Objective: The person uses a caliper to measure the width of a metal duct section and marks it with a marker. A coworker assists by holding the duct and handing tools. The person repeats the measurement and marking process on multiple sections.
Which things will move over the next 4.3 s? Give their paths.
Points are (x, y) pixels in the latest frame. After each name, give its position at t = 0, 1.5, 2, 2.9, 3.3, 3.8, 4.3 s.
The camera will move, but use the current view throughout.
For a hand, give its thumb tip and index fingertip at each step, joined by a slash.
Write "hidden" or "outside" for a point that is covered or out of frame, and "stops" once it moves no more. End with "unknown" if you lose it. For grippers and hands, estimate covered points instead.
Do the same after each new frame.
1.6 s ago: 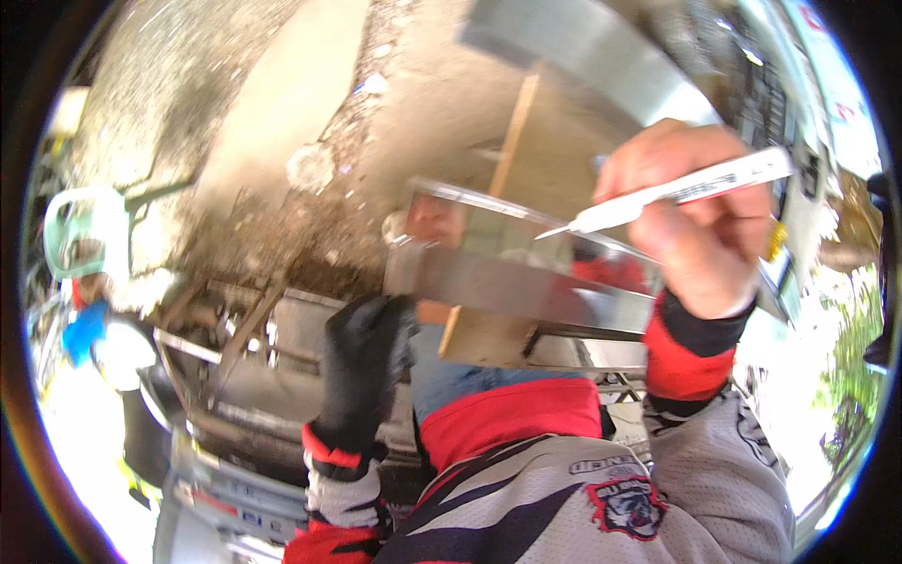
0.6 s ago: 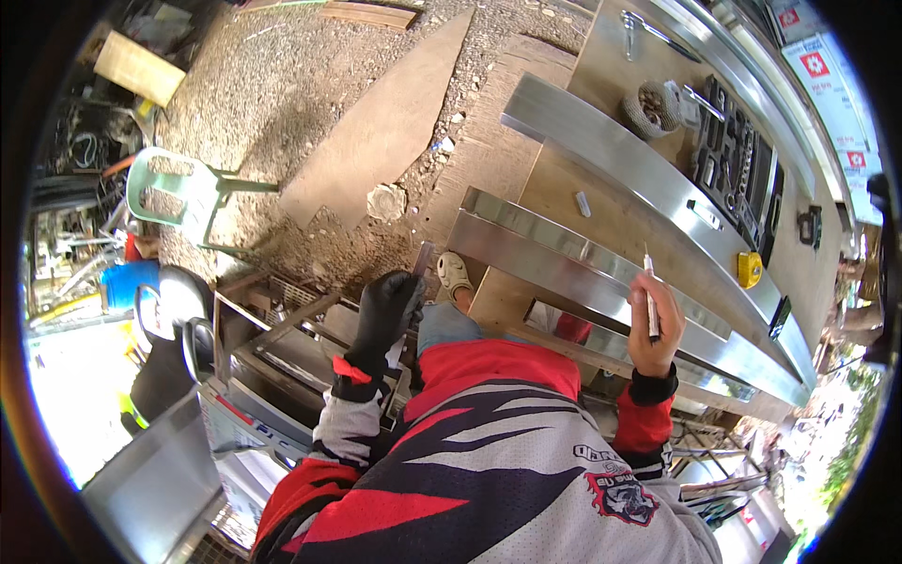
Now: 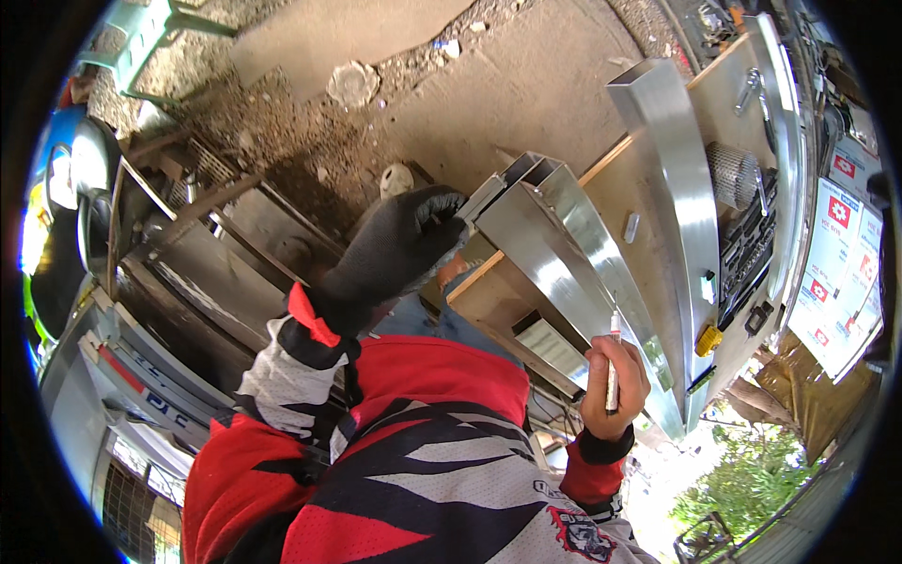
white long-nib marker: (613, 364) (718, 355) (596, 257) (420, 246) (422, 242) (423, 250) (427, 254)
steel vernier caliper: (476, 206) (665, 270) (609, 88) (473, 205) (481, 200) (466, 205) (464, 200)
left hand: (457, 231)/(459, 226) (519, 377)/(562, 393) outside/(580, 21) (508, 166)/(523, 189) (527, 179)/(538, 200) unknown
right hand: (596, 355)/(602, 341) (654, 356)/(726, 322) (519, 206)/(605, 211) (431, 223)/(448, 234) stops

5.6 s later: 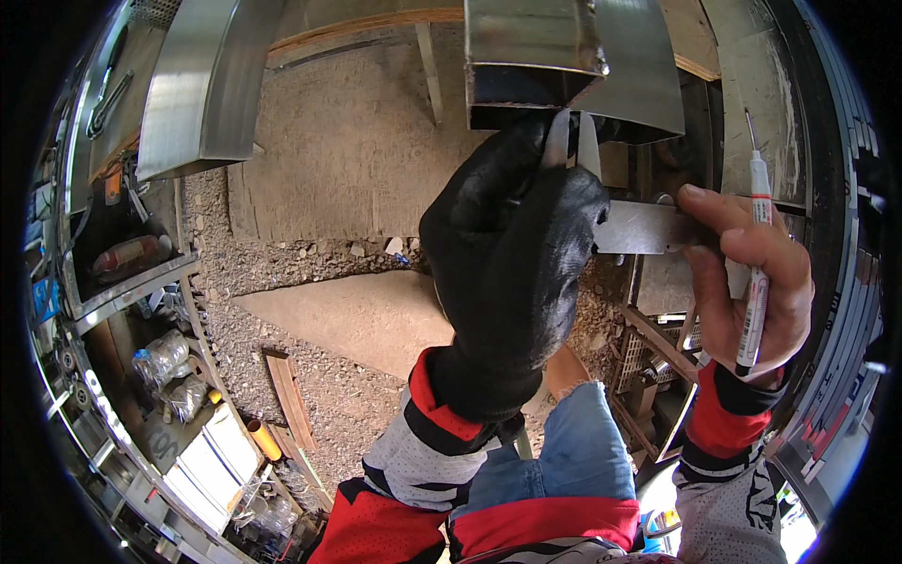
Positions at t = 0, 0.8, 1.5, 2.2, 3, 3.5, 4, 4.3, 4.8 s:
white long-nib marker: (758, 254) (804, 130) (749, 57) (730, 37) (726, 35) (724, 34) (838, 174) (694, 383) (611, 396)
steel vernier caliper: (645, 228) hidden hidden hidden hidden hidden hidden (563, 394) (544, 376)
right hand: (708, 250)/(728, 233) (820, 131)/(748, 79) (734, 77)/(683, 52) (714, 77)/(666, 54) (709, 77)/(661, 54) (707, 73)/(658, 51) (844, 172)/(790, 128) (647, 364)/(654, 328) (581, 377)/(581, 353)

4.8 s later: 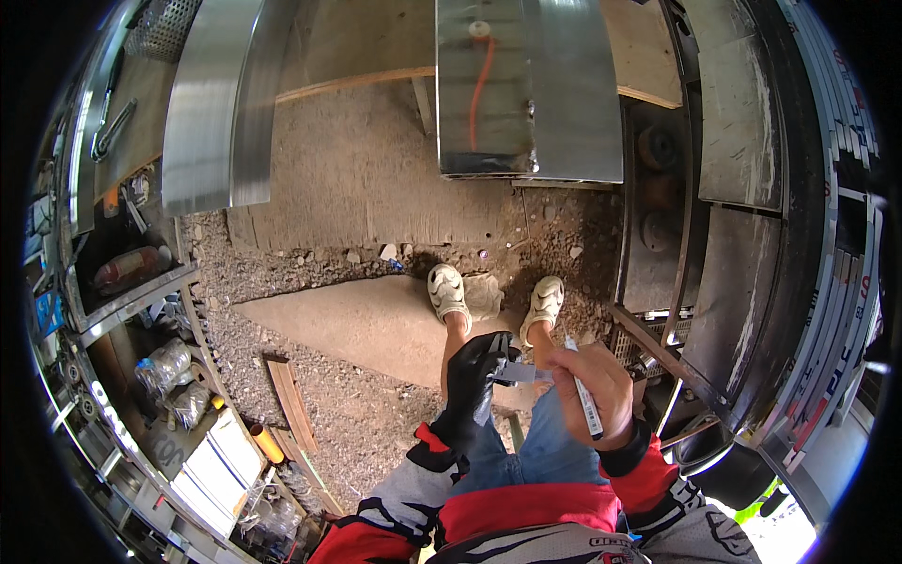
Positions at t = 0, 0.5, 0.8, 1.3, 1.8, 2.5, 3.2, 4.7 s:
white long-nib marker: (584, 389) (566, 382) (565, 379) (576, 377) (654, 438) (788, 339) hidden outside
steel vernier caliper: (527, 372) (528, 366) (525, 367) (537, 365) (613, 425) (724, 357) (784, 104) (450, 270)
narrow polished steel tube: (482, 70) (482, 70) (482, 70) (482, 70) (482, 70) (482, 70) (482, 70) outside
left hand: (497, 354)/(505, 337) (495, 352)/(495, 327) (488, 348)/(506, 325) (483, 350)/(515, 340) (582, 441)/(574, 444) (687, 389)/(665, 390) (697, 208)/(683, 177) (451, 207)/(454, 229)
right hand: (557, 372)/(556, 352) (555, 377)/(548, 350) (555, 379)/(549, 358) (556, 374)/(558, 358) (620, 451)/(641, 421) (763, 371)/(754, 341) (813, 72)/(779, 67) outside

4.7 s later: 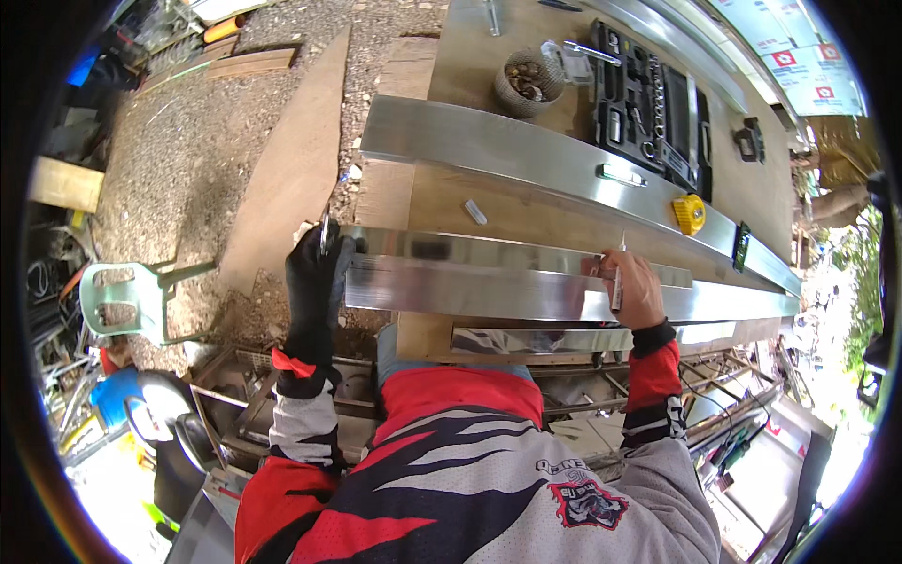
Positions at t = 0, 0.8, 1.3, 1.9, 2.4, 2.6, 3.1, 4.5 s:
white long-nib marker: (619, 279) (610, 247) (378, 288) (381, 275) (416, 277) (426, 266) (411, 266) (403, 274)
steel vernier caliper: (326, 235) (309, 221) (348, 312) (342, 327) (385, 336) (387, 331) (370, 317) (367, 318)
narrow polished steel tube: (543, 261) (510, 222) (542, 206) stops
left hand: (347, 238)/(342, 237) (322, 243)/(317, 221) (351, 324)/(366, 321) (338, 365)/(353, 350) (379, 359)/(385, 353) (379, 354)/(385, 346) (375, 343)/(379, 339) (373, 355)/(380, 347)
right hand: (612, 282)/(611, 261) (602, 248)/(592, 223) (352, 295)/(346, 272) (331, 274)/(338, 272) (392, 268)/(386, 248) (401, 253)/(394, 237) (390, 265)/(378, 252) (380, 277)/(374, 265)

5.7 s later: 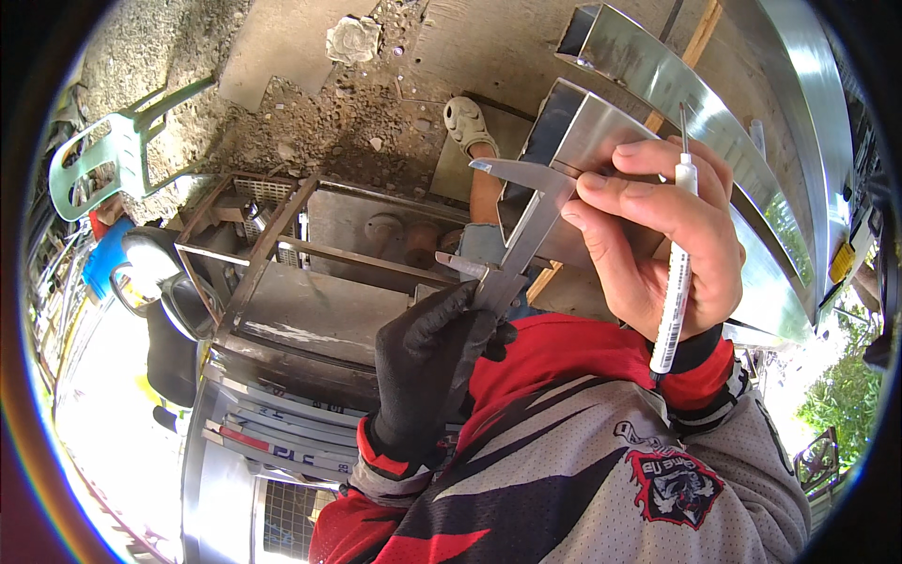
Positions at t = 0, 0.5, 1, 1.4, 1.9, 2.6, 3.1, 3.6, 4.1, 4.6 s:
steel vernier caliper: (507, 271) (507, 271) (516, 249) (519, 246) stops
left hand: (488, 318)/(488, 288) (496, 305)/(500, 288) (511, 273)/(508, 255) (517, 266)/(515, 250) (517, 269)/(523, 263) (513, 271)/(520, 262) (514, 268)/(527, 266) (517, 260)/(528, 265) (519, 269)/(528, 263) (518, 272)/(529, 269)
right hand: (586, 202)/(619, 188) (589, 197)/(624, 183) (584, 199)/(622, 186) (583, 201)/(611, 193) (582, 201)/(612, 196) (587, 202)/(609, 195) stops

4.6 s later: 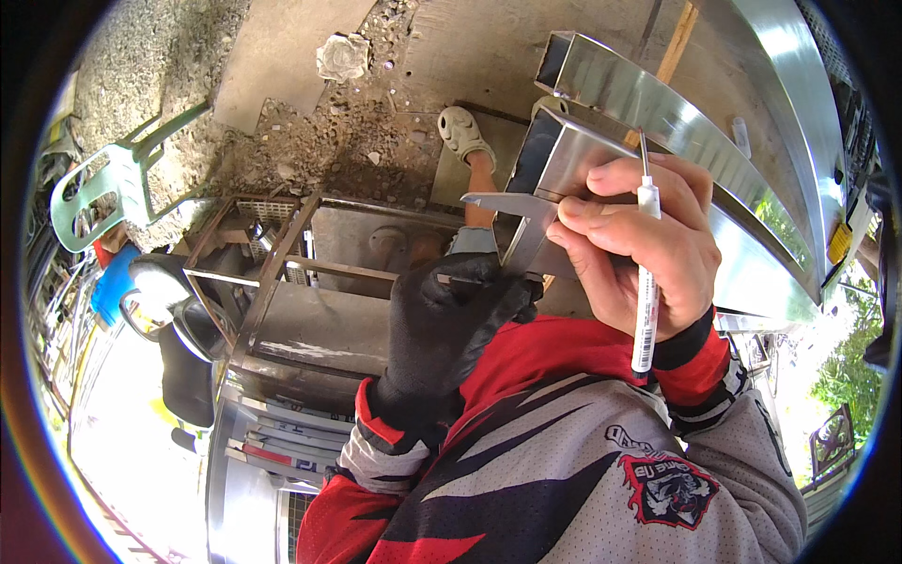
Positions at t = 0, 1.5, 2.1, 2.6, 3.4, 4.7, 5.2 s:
white long-nib marker: (647, 272) (666, 261) (708, 232) (694, 224) (689, 218) (684, 214) (683, 210)
steel vernier caliper: (517, 261) (515, 255) (517, 246) stops
left hand: (515, 284)/(526, 279) (518, 276)/(523, 264) (517, 274)/(521, 272) (519, 272)/(524, 266) (516, 271)/(523, 270) (524, 270)/(527, 261) (521, 269)/(524, 260)
right hand: (569, 221)/(584, 219) (626, 221)/(629, 188) (645, 229)/(665, 175) (627, 219)/(652, 190) (620, 212)/(640, 189) (609, 207)/(628, 190) (605, 205)/(624, 185)

